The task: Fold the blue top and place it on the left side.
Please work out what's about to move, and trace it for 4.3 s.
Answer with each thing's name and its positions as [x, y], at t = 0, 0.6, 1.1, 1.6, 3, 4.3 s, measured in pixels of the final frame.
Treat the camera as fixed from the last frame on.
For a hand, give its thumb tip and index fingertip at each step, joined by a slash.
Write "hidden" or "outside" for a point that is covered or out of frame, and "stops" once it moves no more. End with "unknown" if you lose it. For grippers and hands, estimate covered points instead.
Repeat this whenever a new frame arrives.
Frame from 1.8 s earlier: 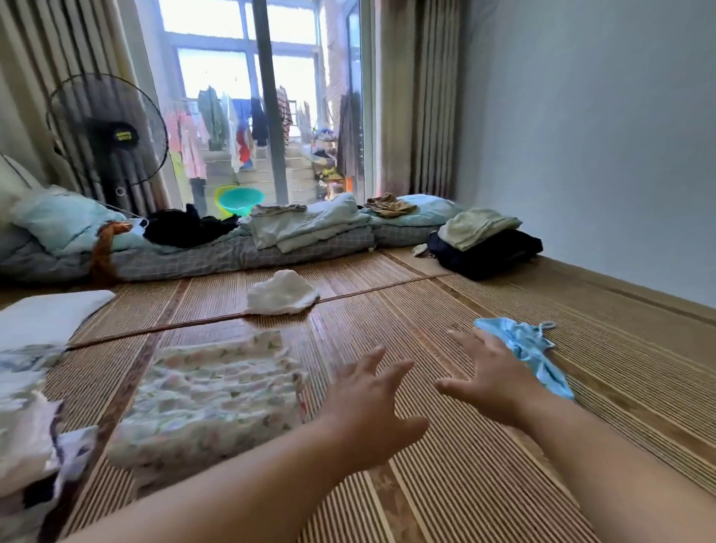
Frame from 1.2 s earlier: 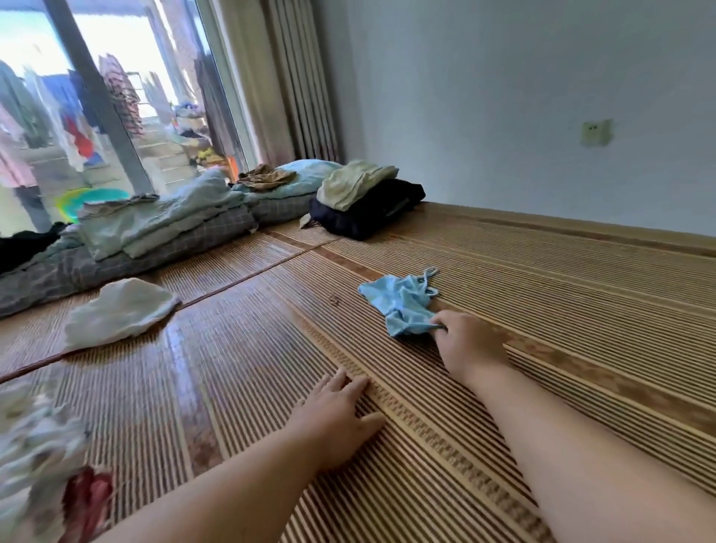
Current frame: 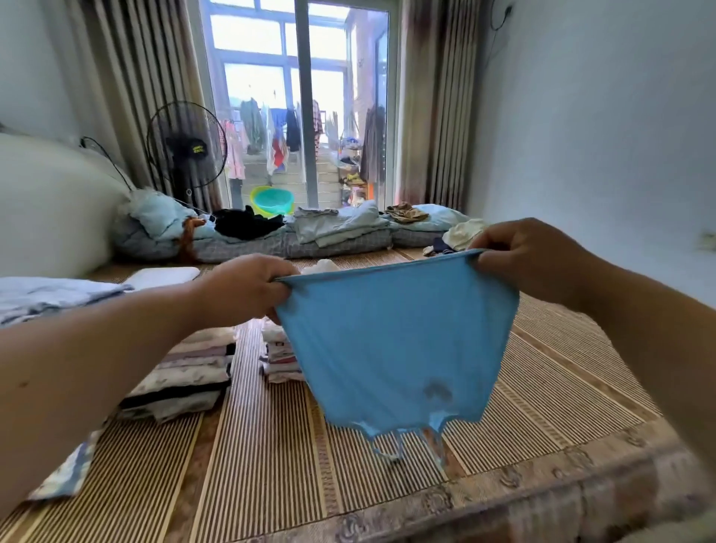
light blue camisole top: [397, 341] [419, 333] [445, 360] [424, 438] [394, 406] [364, 461]
left hand: [277, 294]/[294, 301] [350, 251]/[352, 254] [368, 346]/[367, 350] [353, 391]/[350, 397] [366, 335]/[370, 347] [316, 424]/[322, 428]
right hand: [472, 257]/[464, 265] [491, 247]/[490, 246] [508, 353]/[501, 355] [481, 386]/[476, 389] [409, 343]/[404, 354] [430, 418]/[419, 418]

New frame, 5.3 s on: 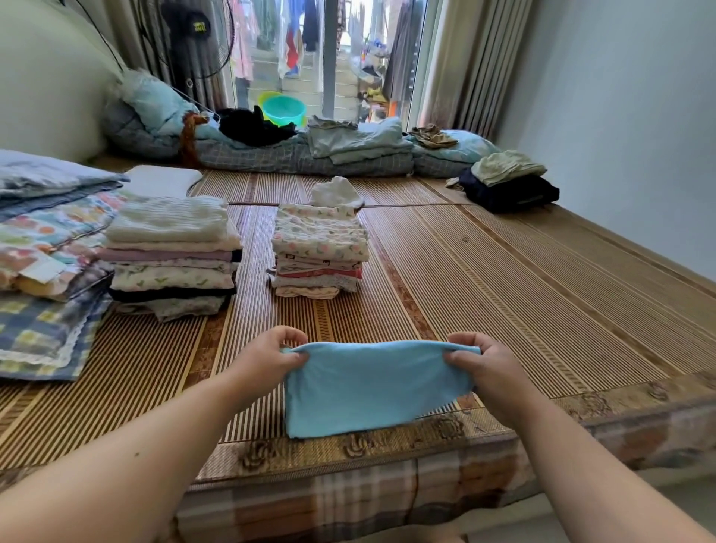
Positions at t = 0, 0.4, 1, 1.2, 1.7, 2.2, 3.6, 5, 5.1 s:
light blue camisole top: [375, 384] [384, 372] [348, 346] [362, 334] [343, 283] [319, 223] stops
left hand: [309, 354]/[308, 348] [352, 324]/[352, 334] [321, 279]/[309, 268] [328, 324]/[325, 292] [325, 280]/[333, 250] [300, 219]/[307, 204] [318, 255]/[313, 203] [315, 191]/[261, 203] [319, 206]/[266, 233]
right hand: [446, 357]/[445, 351] [406, 314]/[408, 323] [363, 309]/[342, 298] [369, 289]/[354, 264] [355, 295]/[354, 256] [332, 227]/[330, 201] [325, 274]/[324, 207] [333, 185]/[365, 214] [330, 206]/[359, 229]

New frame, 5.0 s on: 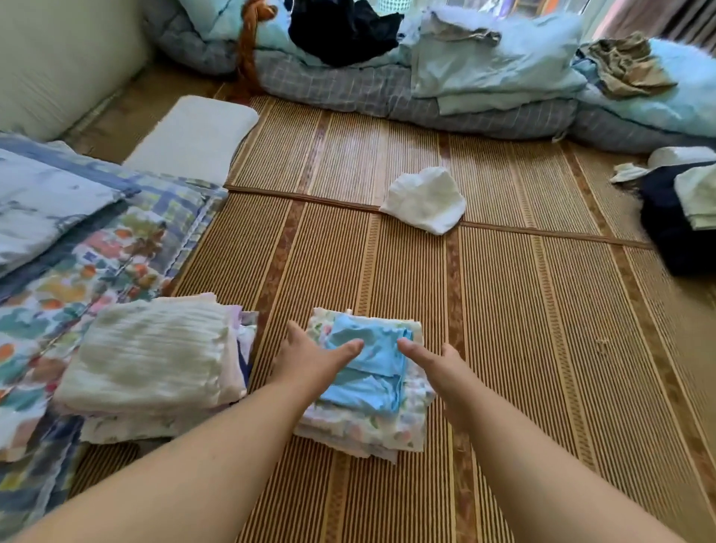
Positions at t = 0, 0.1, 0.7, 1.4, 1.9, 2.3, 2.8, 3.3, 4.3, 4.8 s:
light blue camisole top: [367, 363] [367, 363] [356, 370] [509, 423] outside outside outside stops
stack of folded clothes with floral top layer: [364, 397] [364, 397] [356, 401] [497, 455] outside outside outside stops
stack of folded clothes with cream ribbed top layer: [157, 364] [157, 364] [157, 364] [157, 364] [157, 364] [157, 364] [157, 364] [157, 364] [157, 364] [177, 375]
left hand: [362, 339]/[285, 317] [369, 342]/[297, 329] [355, 352]/[341, 373] [491, 403]/[482, 414] outside outside outside outside [136, 333]/[73, 320] [139, 345]/[161, 362]
right hand: [393, 342]/[441, 345] [384, 349]/[429, 344] [371, 362]/[375, 366] [540, 404]/[515, 405] outside outside outside outside [158, 335]/[240, 300] [193, 340]/[204, 345]

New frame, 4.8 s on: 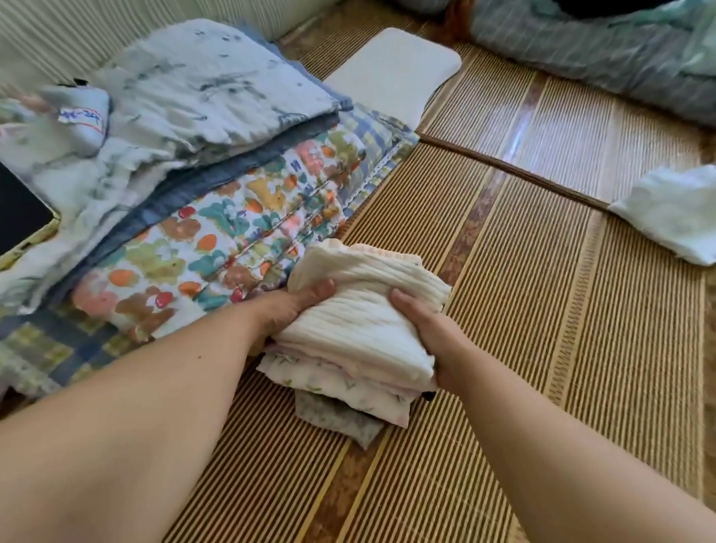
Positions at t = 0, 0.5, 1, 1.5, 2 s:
stack of folded clothes with cream ribbed top layer: [356, 330] [404, 356] outside hidden outside
left hand: [343, 279]/[329, 306] [393, 336]/[384, 342] outside unknown
right hand: [389, 295]/[384, 304] [456, 340]/[430, 339] outside unknown

